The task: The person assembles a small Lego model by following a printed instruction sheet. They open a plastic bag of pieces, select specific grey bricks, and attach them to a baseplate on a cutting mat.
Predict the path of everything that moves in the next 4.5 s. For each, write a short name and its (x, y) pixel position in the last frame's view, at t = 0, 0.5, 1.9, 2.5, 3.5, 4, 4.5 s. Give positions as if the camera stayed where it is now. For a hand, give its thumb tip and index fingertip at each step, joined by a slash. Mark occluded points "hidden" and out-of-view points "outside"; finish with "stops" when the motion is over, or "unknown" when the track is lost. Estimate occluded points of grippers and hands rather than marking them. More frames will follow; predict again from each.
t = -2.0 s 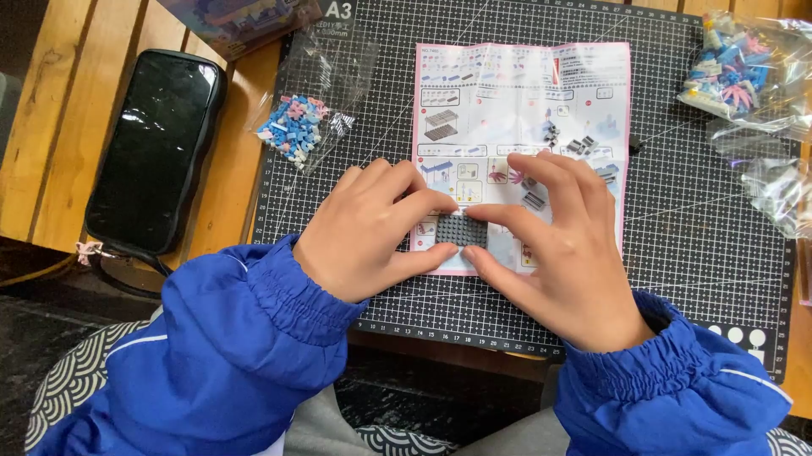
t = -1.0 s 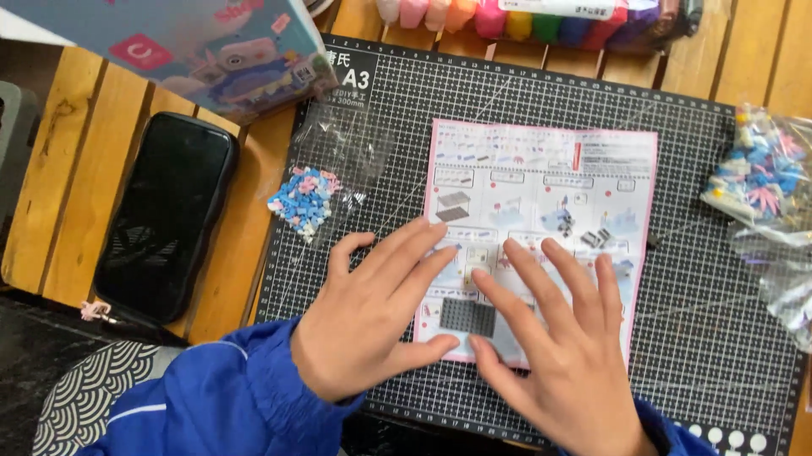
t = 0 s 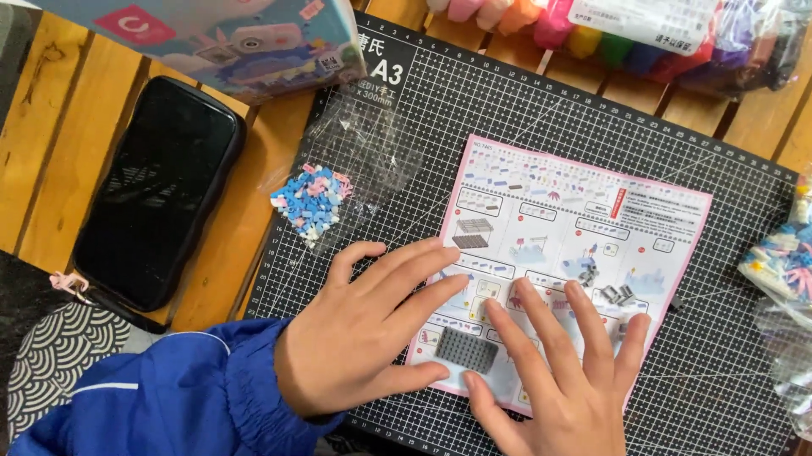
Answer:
right hand: (468, 367)/(491, 306) (468, 368)/(491, 306) (471, 368)/(494, 317) (472, 367)/(495, 316) (679, 359)/(715, 342) (721, 389)/(716, 382) (648, 358)/(661, 347)

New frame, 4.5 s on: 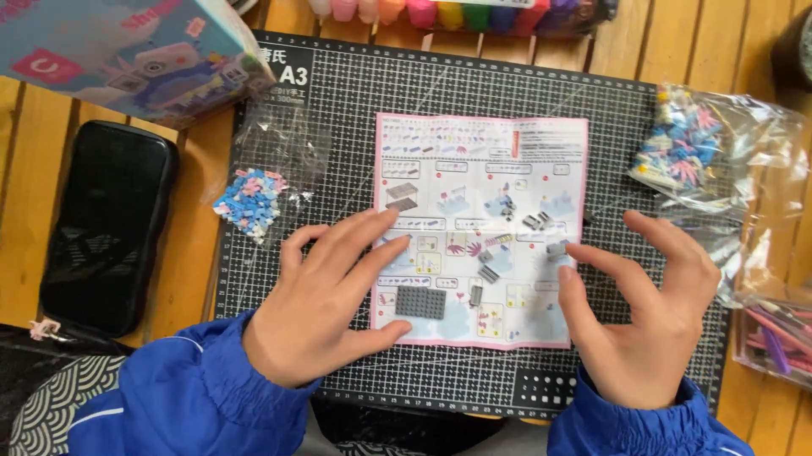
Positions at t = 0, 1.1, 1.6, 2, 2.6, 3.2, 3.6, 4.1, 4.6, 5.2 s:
large clear bag of mixed bricks: (688, 146) (688, 146) (688, 146) (688, 146) (688, 146) (801, 185) (501, 293) (454, 325) (441, 293) (395, 241)
left hand: (406, 327)/(404, 241) (406, 324)/(402, 225) (407, 324)/(403, 226) (406, 329)/(404, 229) (383, 302)/(382, 233) (334, 232)/(344, 169) (442, 298)/(457, 216) (403, 325)/(418, 264) (425, 364)/(415, 230) (396, 312)/(374, 217)
right hand: (566, 266)/(574, 253) (500, 282)/(510, 242) (507, 280)/(523, 237) (729, 169)/(702, 166) (790, 170)/outside outside (708, 283)/(781, 245) (563, 351)/(541, 332) (467, 342)/(452, 324) (462, 312)/(469, 288)

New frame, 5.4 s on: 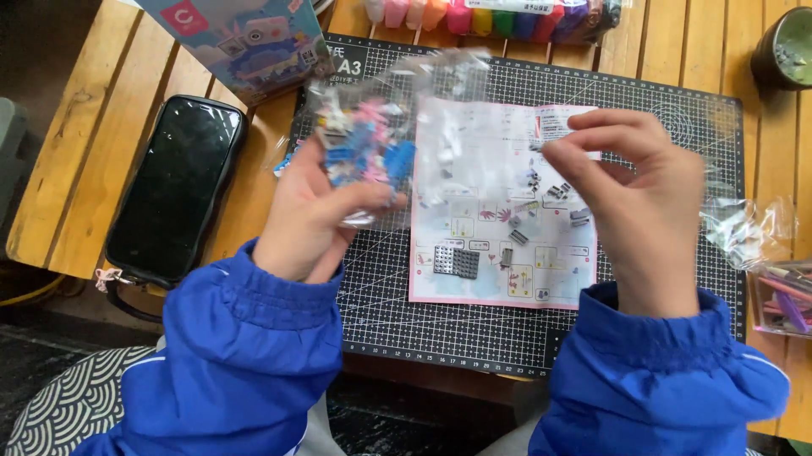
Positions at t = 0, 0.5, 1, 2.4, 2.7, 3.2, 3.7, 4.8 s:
large clear bag of mixed bricks: (387, 139) (386, 141) (466, 202) (468, 215) (465, 215) (436, 176) (415, 152) (461, 198)
small narrow grey brick: (537, 147) (486, 183) stops
left hand: (393, 195)/(365, 130) (387, 184)/(365, 123) (407, 192)/(442, 160) (429, 195)/(452, 172) (436, 203)/(458, 203) (384, 169)/(403, 147) (357, 156)/(374, 127) (417, 188)/(419, 148)
right hand: (536, 152)/(548, 151) (538, 158)/(531, 152) (498, 206)/(480, 195) (456, 203)/(471, 209) (445, 204)/(465, 200) (495, 191)/(498, 177) (528, 161)/(527, 152) (506, 197)/(483, 182)

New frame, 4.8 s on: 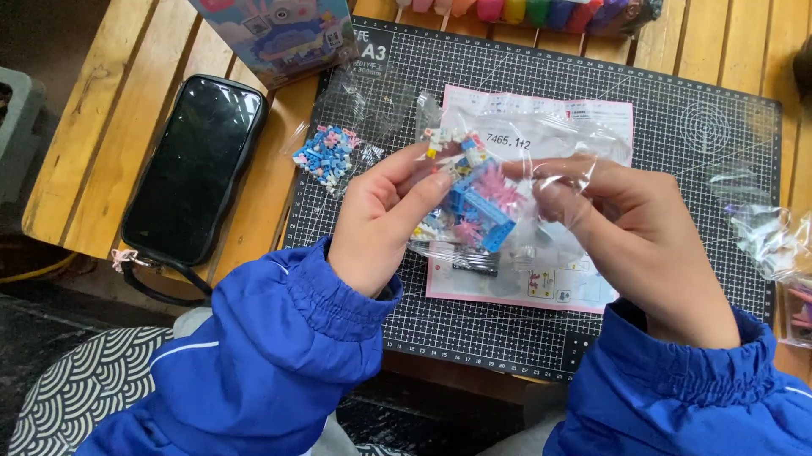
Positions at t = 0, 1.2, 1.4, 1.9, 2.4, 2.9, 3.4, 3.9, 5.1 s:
large clear bag of mixed bricks: (488, 193) (490, 200) (487, 207) (491, 193) (483, 186) (406, 134) (439, 155) (495, 197) (767, 172)
pink leaf-shaped piece: hidden hidden hidden (522, 166) (583, 167) (571, 158) (611, 146) (586, 171) hidden
left hand: (444, 180)/(447, 139) (456, 189)/(455, 152) (462, 194)/(463, 169) (453, 186)/(453, 150) (439, 175)/(438, 141) (374, 136)/(368, 113) (405, 150)/(398, 123) (443, 178)/(447, 145) (619, 74)/(620, 33)
right hand: (539, 193)/(514, 177) (497, 216)/(513, 211) (500, 223)/(508, 201) (517, 191)/(515, 172) (564, 188)/(567, 178) (541, 168)/(550, 164) (577, 160)/(587, 150) (565, 193)/(553, 168) outside

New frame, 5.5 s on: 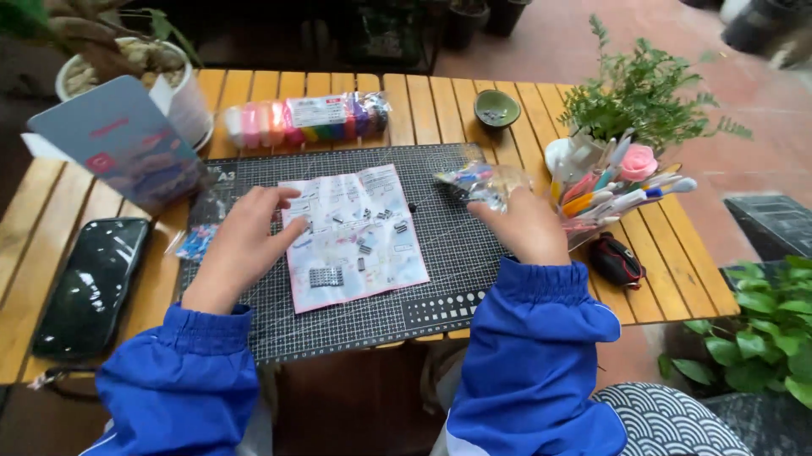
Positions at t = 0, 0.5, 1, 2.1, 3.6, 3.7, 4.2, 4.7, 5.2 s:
small narrow grey brick: hidden hidden (334, 216) (345, 234) (324, 262) (320, 265) (317, 262) (339, 260) (349, 292)
left hand: (305, 224)/(298, 193) (309, 237)/(304, 213) (284, 247)/(295, 215) (290, 277)/(288, 261) (311, 265)/(327, 266) (311, 265)/(325, 268) (307, 261)/(321, 265) (317, 288)/(312, 269) (322, 294)/(308, 278)
right hand: (467, 198)/(503, 198) (358, 205)/(369, 212) (336, 209)/(331, 205) (351, 227)/(355, 233) (324, 271)/(325, 253) (323, 274)/(321, 254) (318, 267)/(317, 248) (341, 268)/(339, 253) (355, 301)/(348, 280)

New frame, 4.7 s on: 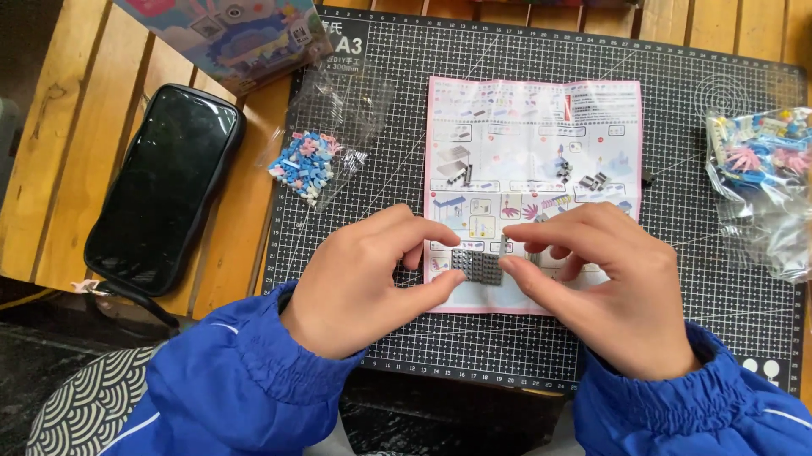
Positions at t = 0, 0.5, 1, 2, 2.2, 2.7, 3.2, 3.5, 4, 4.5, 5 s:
grey studded baseplate: (477, 266) (474, 263) (472, 262) (464, 257) (461, 255) (466, 242) stops
small narrow grey brick: (504, 246) (499, 290) (500, 284) (486, 273) (485, 269) (490, 264) (494, 267) (478, 292) (452, 307) (452, 299) (454, 294)
left hand: (456, 277)/(454, 244) (461, 287)/(447, 260) (455, 288)/(446, 260) (453, 283)/(451, 253) (451, 277)/(450, 251) (450, 270)/(449, 247) (454, 269)/(450, 248) (454, 271)/(450, 246) (446, 276)/(453, 240) stops
right hand: (504, 261)/(508, 235) (507, 310)/(503, 273) (506, 307)/(503, 269) (489, 293)/(489, 261) (489, 289)/(489, 257) (495, 282)/(495, 251) (500, 286)/(499, 250) (486, 306)/(482, 275) (455, 319)/(456, 291) (454, 310)/(457, 283) (459, 304)/(457, 274)

